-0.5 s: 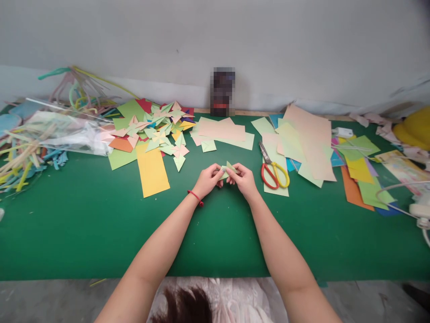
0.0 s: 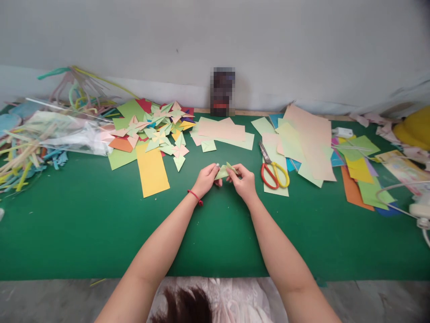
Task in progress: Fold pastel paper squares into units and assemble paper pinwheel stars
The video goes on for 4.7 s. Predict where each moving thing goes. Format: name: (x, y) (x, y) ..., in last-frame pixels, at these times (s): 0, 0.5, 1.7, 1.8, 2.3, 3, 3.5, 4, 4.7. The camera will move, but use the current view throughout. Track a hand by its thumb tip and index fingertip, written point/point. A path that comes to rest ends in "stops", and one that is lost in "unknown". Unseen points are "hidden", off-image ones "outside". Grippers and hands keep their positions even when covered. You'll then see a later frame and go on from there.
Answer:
light green folded paper unit: (224, 171) (228, 168) (230, 168) (230, 168) (232, 165) (224, 165) (227, 166) (229, 164) (242, 161)
green and pink paper pinwheel star: (179, 152) (179, 152) (179, 152) (179, 152) (179, 152) (179, 152) (179, 152) (178, 152) (211, 173)
left hand: (221, 165)/(221, 175) (227, 172)/(225, 177) (224, 168)/(223, 176) (225, 168)/(224, 175) (215, 162)/(223, 165) (223, 168)/(221, 173) (203, 162)/(202, 163) (179, 154)/(170, 143) (207, 169)/(203, 170)
right hand: (229, 170)/(229, 173) (232, 168)/(231, 171) (229, 169)/(232, 171) (229, 169)/(232, 171) (234, 165)/(236, 168) (233, 168)/(230, 158) (228, 169)/(229, 172) (231, 169)/(230, 171) (239, 164)/(237, 161)

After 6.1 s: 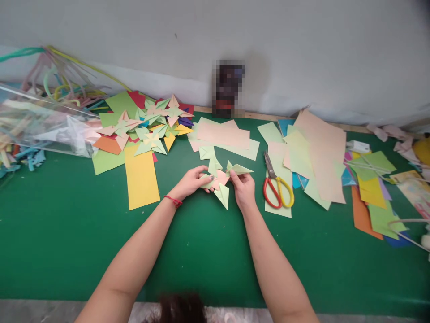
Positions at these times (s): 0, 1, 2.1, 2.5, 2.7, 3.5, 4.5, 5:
light green folded paper unit: (238, 169) (236, 169) (236, 173) (235, 174) (234, 173) (234, 172) (235, 173) (251, 172)
green and pink paper pinwheel star: (218, 178) (218, 178) (218, 179) (218, 179) (218, 179) (218, 178) (218, 177) (236, 163)
left hand: (216, 178)/(216, 175) (215, 178)/(216, 175) (215, 178)/(216, 175) (215, 178)/(216, 175) (215, 177)/(216, 174) (214, 177)/(215, 174) (212, 174)/(216, 171) (190, 156)/(206, 167)
right hand: (232, 172)/(232, 169) (233, 173)/(234, 165) (231, 175)/(230, 174) (230, 176)/(229, 175) (230, 176)/(228, 174) (232, 174)/(228, 174) (227, 179)/(229, 172) (241, 173)/(248, 170)

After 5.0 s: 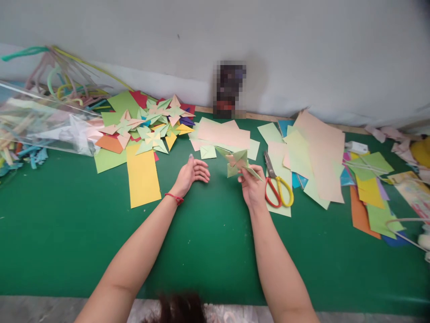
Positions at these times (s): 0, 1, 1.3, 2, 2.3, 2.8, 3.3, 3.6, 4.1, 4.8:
green and pink paper pinwheel star: (237, 162) (218, 170) stops
left hand: (191, 155)/(208, 166) (215, 172)/(215, 174) (217, 173)/(218, 171) (218, 173)/(218, 172) (218, 174)/(219, 172) (218, 176)/(220, 173) (219, 176)/(221, 173) (218, 176)/(220, 173) (220, 181)/(219, 174) (218, 177)/(218, 177)
right hand: (242, 172)/(248, 170) (220, 184)/(222, 182) (225, 179)/(228, 182) (226, 179)/(226, 178) (228, 177)/(227, 176) (228, 177)/(225, 175) (227, 176)/(225, 174) (227, 176)/(225, 175) (224, 177)/(223, 180) (228, 175)/(226, 176)

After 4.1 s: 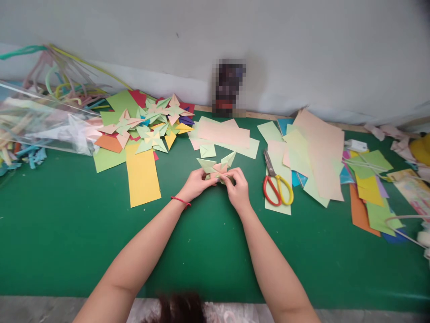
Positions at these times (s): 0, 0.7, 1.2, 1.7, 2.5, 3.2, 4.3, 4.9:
left hand: (220, 179)/(219, 173) (218, 175)/(218, 176) (218, 174)/(219, 172) (217, 172)/(220, 170) stops

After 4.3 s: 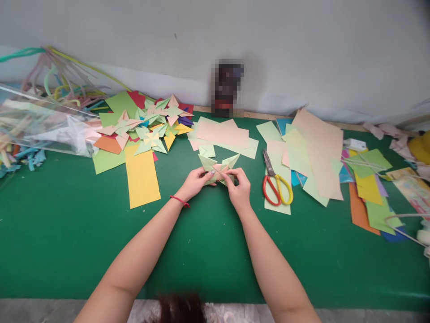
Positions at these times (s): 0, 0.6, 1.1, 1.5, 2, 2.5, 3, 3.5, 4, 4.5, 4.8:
left hand: (215, 173)/(219, 169) (215, 171)/(217, 171) (215, 170)/(217, 169) (214, 169)/(217, 168) (215, 170)/(217, 170) (215, 170)/(217, 169) (214, 170)/(217, 168) (215, 170)/(217, 170) (215, 171)/(217, 170) (213, 171)/(215, 167) (207, 167)/(214, 161)

